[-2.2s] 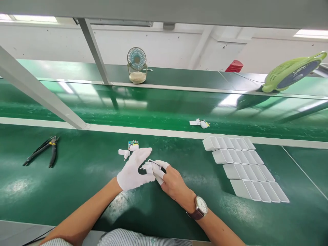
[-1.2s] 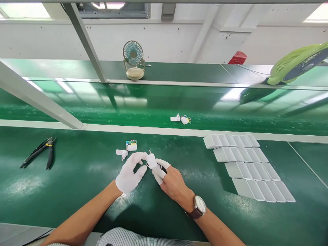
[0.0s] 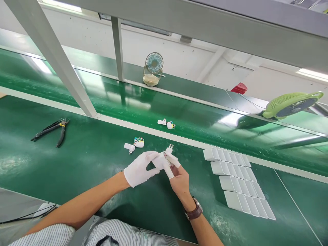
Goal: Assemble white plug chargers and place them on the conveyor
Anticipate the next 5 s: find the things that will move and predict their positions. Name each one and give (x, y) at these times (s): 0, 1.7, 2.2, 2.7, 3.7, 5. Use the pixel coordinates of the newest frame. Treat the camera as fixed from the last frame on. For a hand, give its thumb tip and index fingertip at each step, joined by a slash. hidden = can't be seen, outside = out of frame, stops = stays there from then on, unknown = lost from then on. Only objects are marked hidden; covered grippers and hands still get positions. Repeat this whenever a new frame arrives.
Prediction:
white plug charger: (162, 159) (158, 165) (158, 165) (158, 165) (160, 161) (183, 195)
circuit board with plug cap: (167, 124) (167, 124) (167, 124) (167, 124) (115, 110) hidden
left hand: (157, 168)/(159, 153) (157, 166)/(156, 160) unknown
right hand: (166, 164)/(165, 156) (166, 169)/(164, 165) (175, 169)/(173, 159) (162, 171)/(163, 158) (163, 167)/(163, 155) (186, 202)/(183, 193)

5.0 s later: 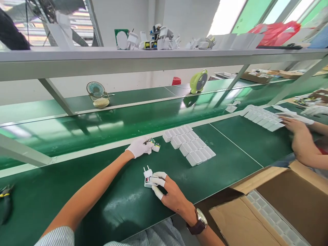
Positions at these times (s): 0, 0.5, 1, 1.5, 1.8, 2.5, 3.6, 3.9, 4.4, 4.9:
white plug charger: (150, 180) (121, 177) (120, 177) (103, 163) (105, 161) (92, 151) (94, 155) (92, 152) (96, 160) (86, 168)
right hand: (155, 184)/(148, 178) (135, 183)/(125, 182) (136, 185)/(127, 182) (126, 170)/(117, 168) (125, 171)/(116, 168) (122, 162)/(119, 163) (125, 165)/(122, 160) (127, 166)/(119, 161) (123, 163)/(121, 161) (121, 164)/(118, 166)

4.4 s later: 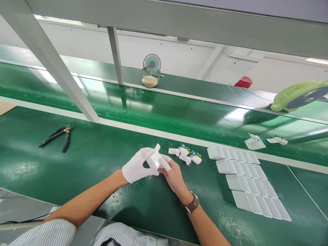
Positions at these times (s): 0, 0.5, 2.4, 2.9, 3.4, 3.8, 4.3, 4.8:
white plug charger: (156, 159) (149, 164) (40, 87) stops
white charger shell: (214, 153) (214, 153) (214, 153) (214, 153) (214, 153) (208, 141) (150, 142) (152, 146)

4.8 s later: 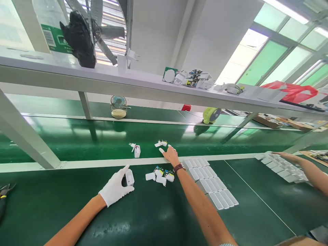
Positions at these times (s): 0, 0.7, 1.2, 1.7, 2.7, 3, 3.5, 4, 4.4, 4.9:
white charger shell: (129, 178) (132, 178) (133, 178) (131, 178) (131, 189) (131, 193) stops
circuit board with plug cap: (162, 143) (148, 143) (142, 142) (151, 209) (144, 186) (143, 192) stops
left hand: (129, 186)/(128, 164) (131, 187)/(129, 165) (131, 187)/(130, 166) (132, 187)/(129, 165) (132, 197)/(131, 177) (133, 199)/(134, 179) (134, 199)/(135, 181) stops
right hand: (161, 149)/(165, 147) (147, 143)/(152, 139) (137, 143)/(138, 136) (152, 215)/(147, 194) (145, 191)/(143, 175) (144, 195)/(140, 177) (143, 196)/(140, 176) (142, 193)/(138, 174) stops

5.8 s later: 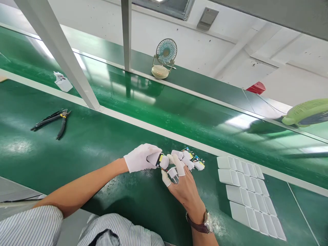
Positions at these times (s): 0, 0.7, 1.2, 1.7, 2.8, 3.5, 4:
white charger shell: (154, 158) (154, 158) (155, 158) (147, 150) (155, 155) (154, 158) (157, 159)
circuit board with plug cap: (163, 161) (163, 161) (160, 160) (148, 147) (156, 150) hidden hidden
left hand: (154, 165)/(161, 151) (155, 165)/(160, 151) (155, 166)/(161, 152) (150, 159)/(149, 149) (149, 150)/(153, 141) (147, 154)/(151, 142) (157, 168)/(160, 150)
right hand: (167, 169)/(170, 152) (167, 169)/(171, 152) (159, 167)/(166, 149) (155, 165)/(154, 151) (158, 163)/(153, 156) (155, 164)/(150, 155) (162, 156)/(152, 151)

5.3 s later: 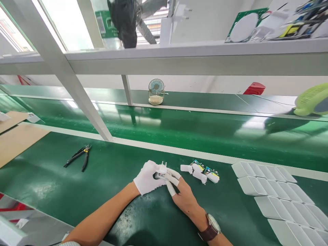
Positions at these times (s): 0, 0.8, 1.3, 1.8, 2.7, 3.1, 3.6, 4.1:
white charger shell: (161, 174) (157, 167) (154, 164) (154, 164) (154, 164) (161, 160) (148, 165) (147, 166)
black tweezers: (76, 154) (76, 154) (76, 154) (77, 149) (176, 184) (191, 175) (185, 178) (175, 174)
right hand: (169, 180)/(162, 171) (170, 187)/(161, 178) (170, 190)/(163, 188) (171, 190)/(167, 196) (175, 183)/(170, 178) (188, 176)/(184, 171) (179, 177)/(172, 177) (167, 173)/(165, 171)

